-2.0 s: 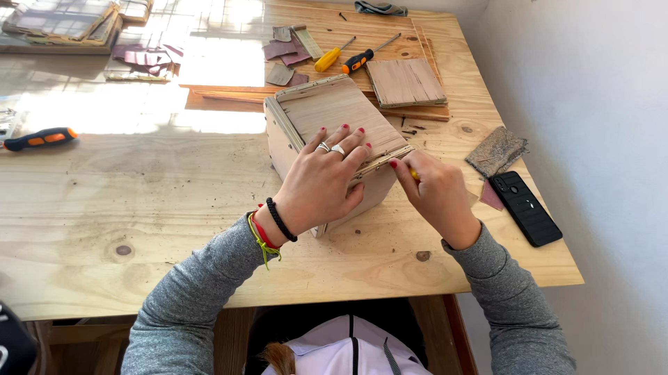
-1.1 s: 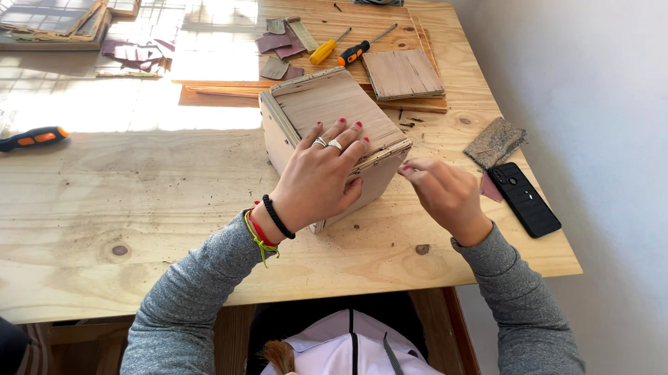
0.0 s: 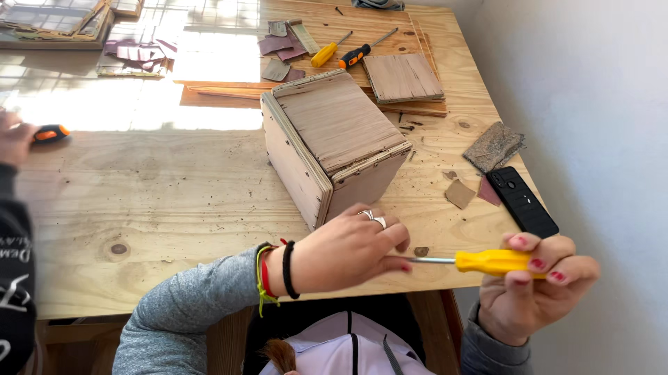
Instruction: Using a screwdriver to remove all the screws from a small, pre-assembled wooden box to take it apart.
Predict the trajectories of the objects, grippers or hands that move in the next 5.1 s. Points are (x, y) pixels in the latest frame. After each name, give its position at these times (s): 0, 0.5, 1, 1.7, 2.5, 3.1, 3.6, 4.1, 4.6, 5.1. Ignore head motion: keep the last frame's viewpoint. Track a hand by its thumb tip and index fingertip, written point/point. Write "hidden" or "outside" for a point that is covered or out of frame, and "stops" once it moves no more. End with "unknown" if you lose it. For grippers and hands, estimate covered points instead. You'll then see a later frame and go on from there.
large yellow-handled screwdriver: (470, 261) (437, 262) (438, 233) (447, 217) (461, 204) (454, 213) (416, 193) (415, 188) (414, 184) (454, 183)
left hand: (413, 269)/(398, 249) (400, 235)/(373, 222) (344, 203)/(368, 143) (339, 196)/(377, 153) (341, 195)/(379, 152) stops
right hand: (517, 273)/(554, 280) (446, 281)/(442, 252) (442, 251)/(450, 233) (455, 231)/(457, 218) (497, 211)/(534, 215) (508, 267)/(523, 251) (386, 172)/(389, 164) (385, 162)/(388, 160) (385, 166)/(390, 161) (386, 165)/(389, 169)

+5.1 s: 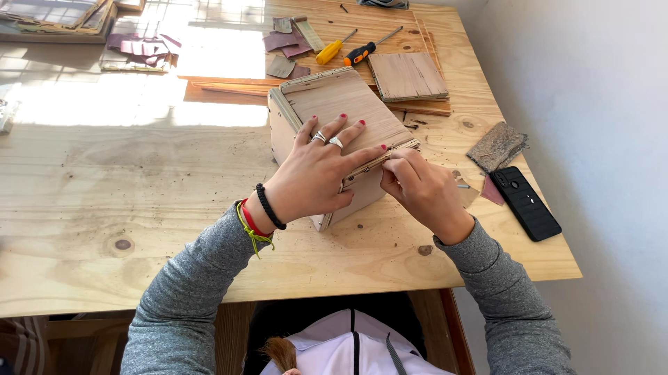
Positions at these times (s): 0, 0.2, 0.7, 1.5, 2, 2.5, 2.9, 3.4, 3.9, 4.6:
large yellow-handled screwdriver: (457, 183) (417, 180) (413, 181) (411, 182) (414, 181) (411, 182) (412, 183) (412, 184) (412, 188) hidden
small dark screw: (385, 165) (385, 166) (385, 163) (387, 163) (387, 165) (384, 162) (387, 166) (386, 165) (385, 166) (433, 165)
right hand: (389, 164)/(392, 168) (384, 166)/(394, 160) (388, 164)/(392, 168) (386, 167)/(390, 171) (394, 169)/(386, 173) (384, 164)/(387, 185) (388, 165)/(393, 165) (387, 167)/(389, 175) (384, 172)/(387, 180) (437, 170)/(443, 177)

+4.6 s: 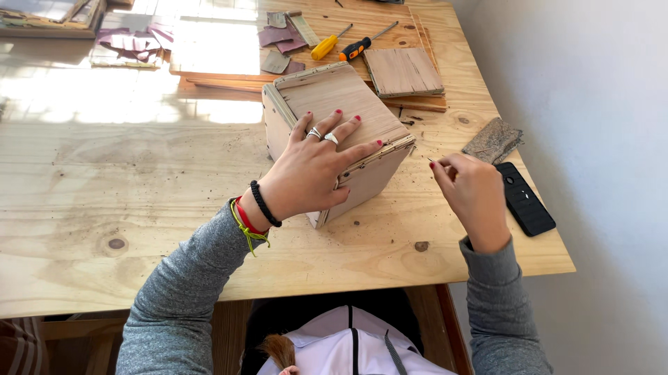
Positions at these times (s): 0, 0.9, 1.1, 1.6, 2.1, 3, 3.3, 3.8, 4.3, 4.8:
large yellow-handled screwdriver: hidden (441, 239) (474, 218) (466, 202) (467, 196) (464, 203) (470, 198) (490, 203) (435, 170) (430, 167)
left hand: (345, 190)/(378, 145) (418, 227)/(402, 221) (413, 209)/(410, 162) (362, 181)/(373, 147) (362, 181)/(375, 149) (360, 173)/(377, 147) (360, 175)/(376, 146) (359, 177)/(374, 148) stops
right hand: (434, 165)/(440, 172) (459, 250)/(443, 231) (487, 235)/(488, 221) (479, 216)/(480, 202) (493, 204)/(480, 196) (466, 222)/(482, 209) (500, 222)/(512, 207) (585, 212)/(562, 218) (411, 147)/(414, 146) (420, 153)/(421, 150)

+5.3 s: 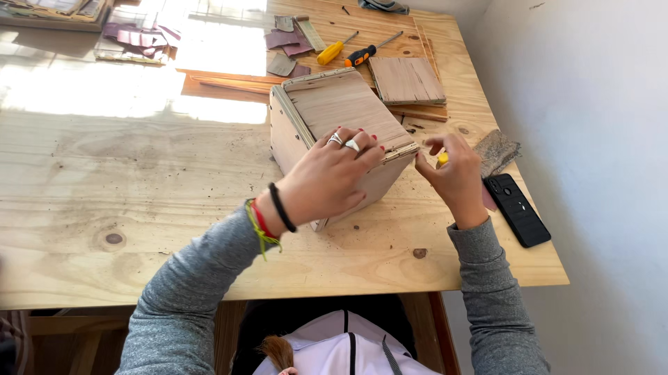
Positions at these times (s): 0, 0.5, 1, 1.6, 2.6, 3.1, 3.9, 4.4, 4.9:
large yellow-handled screwdriver: (443, 159) (448, 189) (462, 217) (444, 233) (442, 231) (443, 230) (425, 222) (440, 229) (454, 228)
left hand: (359, 197)/(373, 158) (326, 216)/(372, 160) (339, 224)/(371, 165) (345, 205)/(379, 162) (342, 208)/(365, 166) (389, 197)/(406, 206) (364, 185)/(367, 126) (360, 201)/(371, 129) (351, 197)/(373, 129)
right hand: (420, 155)/(429, 146) (458, 153)/(467, 145) (450, 229)/(478, 216) (463, 243)/(465, 246) (441, 253)/(448, 242) (468, 274)/(478, 239) (445, 251)/(438, 235) (457, 245)/(471, 227) (475, 253)/(493, 248)

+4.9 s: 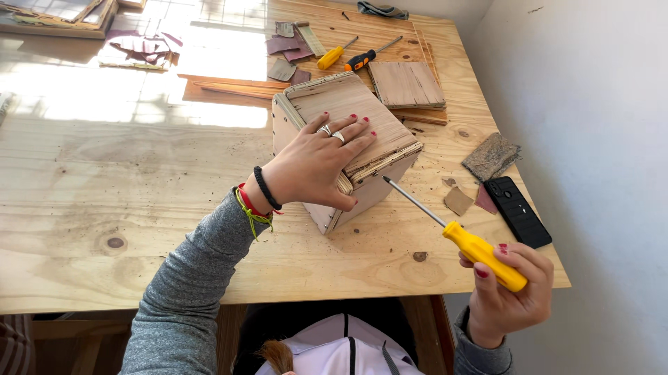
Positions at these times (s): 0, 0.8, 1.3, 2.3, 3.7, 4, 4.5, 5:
large yellow-handled screwdriver: (457, 233) (434, 237) (448, 227) (448, 230) (450, 229) (447, 228) (444, 234) (447, 235)
left hand: (354, 203)/(375, 134) (353, 204)/(385, 145) (379, 220)/(403, 161) (399, 190)/(397, 205) (397, 191)/(393, 196) (394, 184)/(391, 193) (390, 194)/(388, 196) (387, 203)/(394, 194)
right hand: (479, 259)/(497, 254) (446, 264)/(456, 258) (460, 258)/(461, 254) (473, 256)/(476, 264) (484, 249)/(491, 234) (472, 262)/(483, 250) (472, 272)/(471, 240) (478, 264)/(477, 250)

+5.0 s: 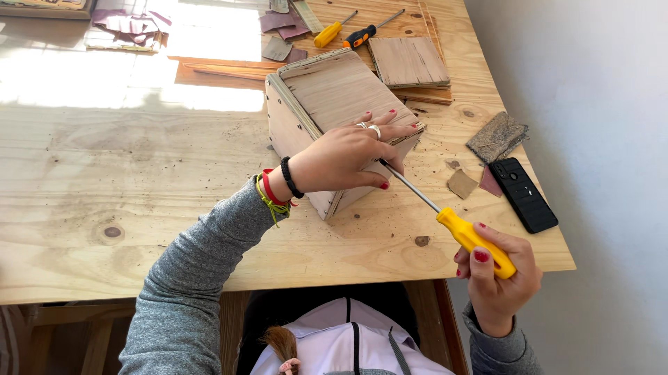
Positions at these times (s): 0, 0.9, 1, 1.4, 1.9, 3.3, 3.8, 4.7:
left hand: (387, 186)/(394, 176) (392, 172)/(384, 186) (390, 170)/(383, 183) (386, 185)/(392, 180) (390, 173)/(379, 181) (385, 172)/(378, 182) (372, 186)/(415, 141) (393, 162)/(409, 170)
right hand: (481, 248)/(481, 233) (491, 251)/(458, 244) (463, 277)/(499, 226) (449, 251)/(454, 241) (476, 238)/(477, 226) (488, 235)/(444, 219) (480, 241)/(458, 231) (456, 232)/(471, 198)

